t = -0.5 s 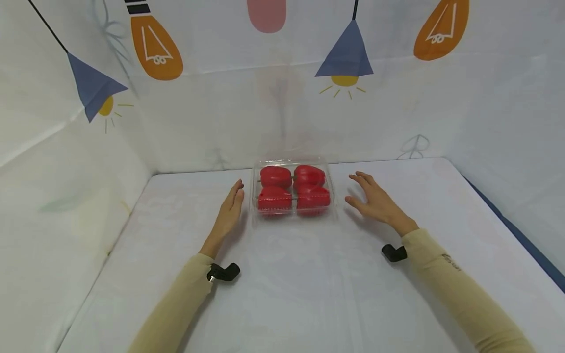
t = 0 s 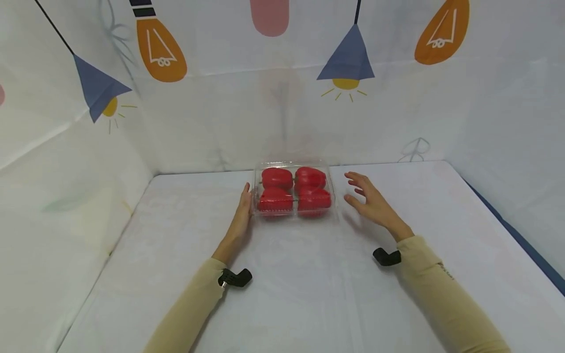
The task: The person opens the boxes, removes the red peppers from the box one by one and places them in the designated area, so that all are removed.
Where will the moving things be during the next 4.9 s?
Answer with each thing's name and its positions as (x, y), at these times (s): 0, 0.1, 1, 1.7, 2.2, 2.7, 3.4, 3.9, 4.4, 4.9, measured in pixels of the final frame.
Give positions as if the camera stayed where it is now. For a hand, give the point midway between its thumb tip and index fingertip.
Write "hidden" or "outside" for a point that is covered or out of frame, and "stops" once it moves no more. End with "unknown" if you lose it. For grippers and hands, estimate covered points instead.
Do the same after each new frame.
left hand: (248, 188) (248, 189) (260, 199) stops
right hand: (348, 187) (347, 187) (322, 199) (314, 200) (315, 201) (317, 201) (320, 198) (321, 198) (324, 200) (327, 197)

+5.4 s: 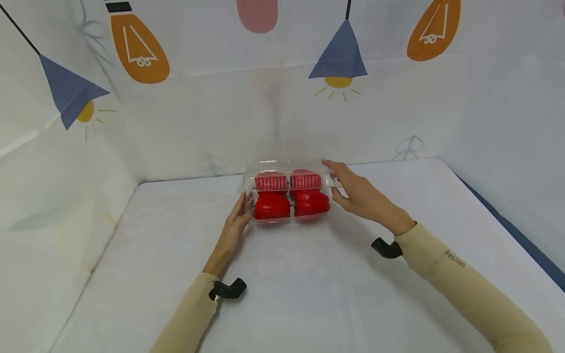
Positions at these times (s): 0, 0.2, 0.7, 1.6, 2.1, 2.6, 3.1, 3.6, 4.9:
clear plastic clamshell box: (290, 189) (290, 186) (289, 179) (292, 173) stops
right hand: (329, 178) (331, 167) (336, 148) (330, 144) (327, 146) (332, 166) (328, 182) (315, 209) (315, 211)

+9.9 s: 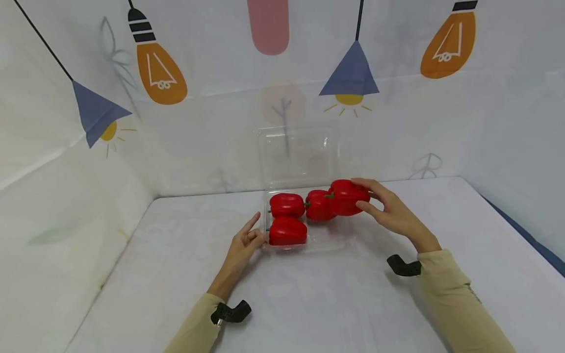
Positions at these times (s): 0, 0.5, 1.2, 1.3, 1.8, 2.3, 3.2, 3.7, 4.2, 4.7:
red bell pepper: (349, 197) (352, 193) (356, 191) (357, 191) (356, 191) (355, 195) (360, 194) stops
left hand: (262, 227) (263, 226) (262, 227) (262, 229) (261, 227) (262, 227) (260, 224) (259, 206) stops
right hand: (357, 195) (362, 193) (368, 190) (369, 191) (372, 190) (371, 193) (378, 193) (380, 193) (380, 193) (387, 188)

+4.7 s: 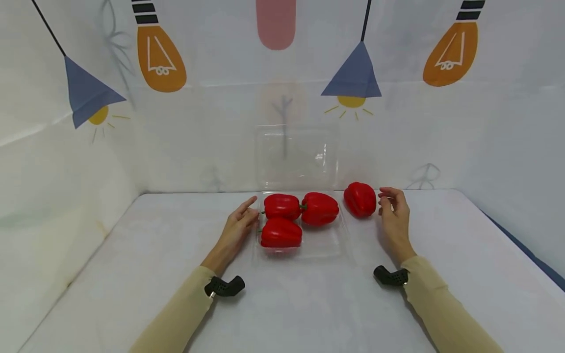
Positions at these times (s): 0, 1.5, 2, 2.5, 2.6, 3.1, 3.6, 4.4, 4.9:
red bell pepper: (320, 209) (319, 209) (318, 211) (318, 214) (318, 214) (319, 213) (321, 212) (323, 206) (328, 198)
right hand: (386, 193) (324, 215) (325, 216) (324, 217) (324, 217) (324, 215) (325, 213) (331, 206) (339, 199)

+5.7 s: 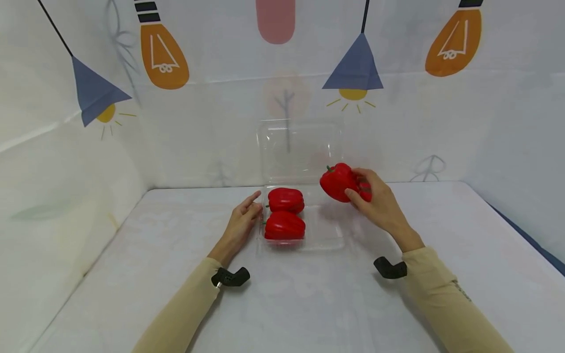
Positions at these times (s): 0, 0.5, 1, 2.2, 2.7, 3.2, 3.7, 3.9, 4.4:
red bell pepper: (340, 182) (352, 177) (363, 175) (388, 177) (391, 178) (393, 182) (391, 189) stops
right hand: (354, 183) (367, 176) (378, 173) (408, 172) (410, 174) (412, 179) (410, 186) stops

